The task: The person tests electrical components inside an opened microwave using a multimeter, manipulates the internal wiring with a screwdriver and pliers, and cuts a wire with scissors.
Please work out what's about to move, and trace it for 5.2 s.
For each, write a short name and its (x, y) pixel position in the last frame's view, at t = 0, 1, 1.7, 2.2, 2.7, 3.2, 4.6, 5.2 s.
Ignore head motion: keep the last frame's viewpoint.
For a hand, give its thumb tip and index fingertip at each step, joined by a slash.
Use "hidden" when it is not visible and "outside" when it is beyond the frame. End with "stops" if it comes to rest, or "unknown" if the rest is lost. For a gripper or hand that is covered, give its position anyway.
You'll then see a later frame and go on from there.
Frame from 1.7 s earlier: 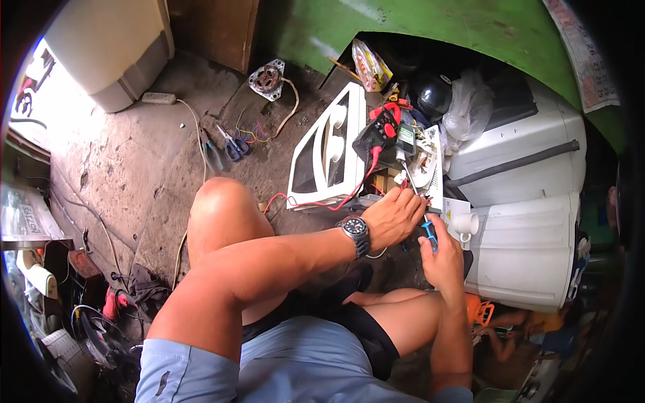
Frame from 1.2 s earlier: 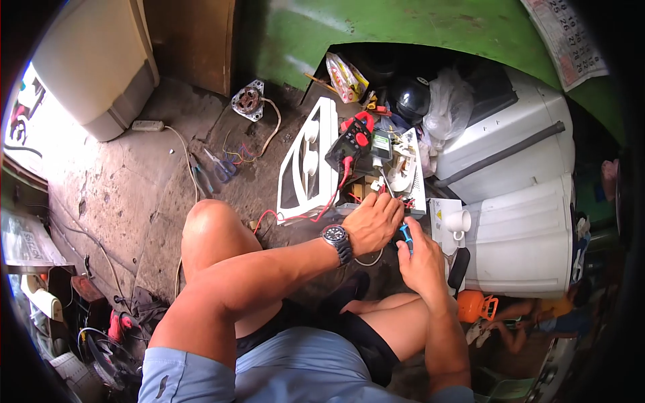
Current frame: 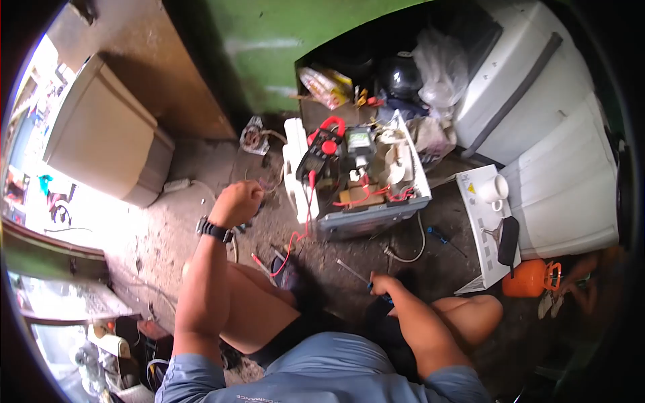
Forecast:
long screwdriver with blue and black handle: (371, 285) (350, 276) (357, 277) (363, 277) stops
red multimeter probe with lead: (260, 264) (261, 261) (339, 296) (457, 219) (424, 252) (417, 237) (427, 170) (420, 163)
black multimeter probe with lead: (279, 255) hidden (314, 284) (258, 241) (403, 251) (404, 267) (313, 270) (330, 227)
left hand: (257, 187)/(257, 186) (290, 263)/(290, 260) (317, 294)/(319, 278) (269, 250)/(293, 219) (401, 271)/(420, 240) (366, 298)/(409, 274) (308, 283)/(325, 302) (318, 250)/(341, 260)
right hand: (369, 295)/(371, 280) (345, 282)/(346, 269) (332, 309)/(335, 304) (446, 262)/(440, 253) (394, 291)/(392, 279) (402, 268)/(422, 270) (424, 197)/(417, 183) (418, 183)/(417, 171)

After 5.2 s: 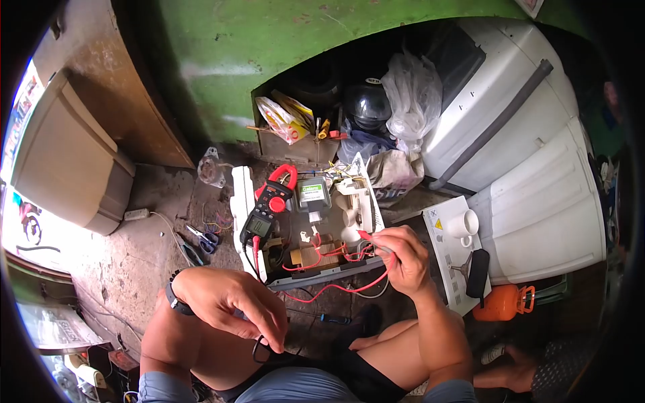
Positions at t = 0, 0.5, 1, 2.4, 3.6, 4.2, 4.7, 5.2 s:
red multimeter probe with lead: (376, 243) (392, 253) (409, 257) (348, 240) (347, 236) stops
black multimeter probe with lead: (264, 334) (299, 267) (202, 278) (310, 248) stops
left hand: (259, 339)/(282, 351) (284, 289)/(301, 291) (154, 268)/(161, 273) (305, 278)/(324, 255) (308, 277)/(324, 253) (306, 277)/(325, 259) (307, 276)/(326, 259) (310, 278)/(325, 257)
right hand: (375, 249)/(375, 240) (383, 264)/(391, 252) (405, 272)/(406, 250) (347, 245)/(347, 231) stops

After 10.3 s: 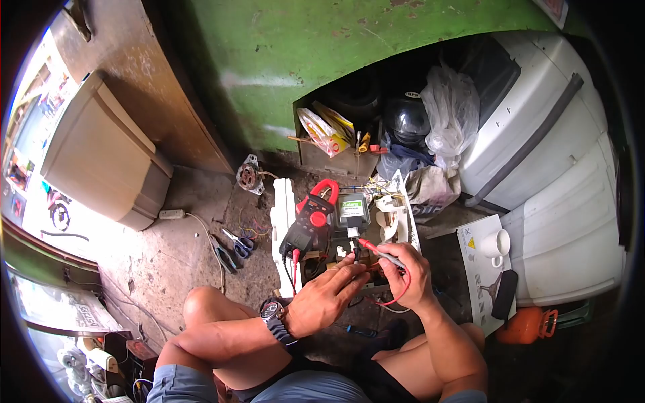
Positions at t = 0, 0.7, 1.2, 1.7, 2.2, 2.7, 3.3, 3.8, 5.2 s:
right hand: (383, 259)/(384, 247) (376, 248)/(379, 239) stops

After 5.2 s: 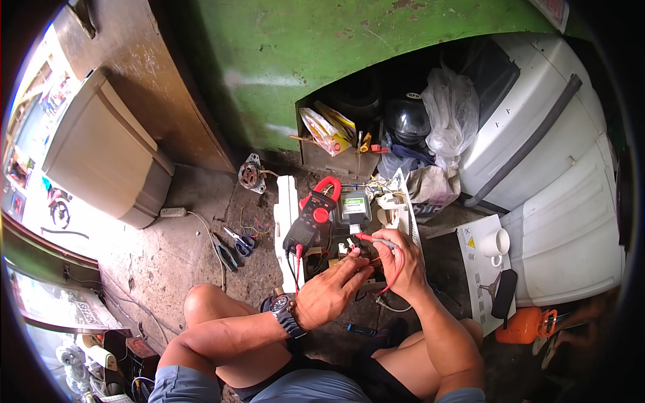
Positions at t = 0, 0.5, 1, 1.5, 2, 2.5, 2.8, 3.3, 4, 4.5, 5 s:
red multimeter probe with lead: hidden hidden (377, 240) (377, 239) (384, 236) (397, 224) (395, 224) stops

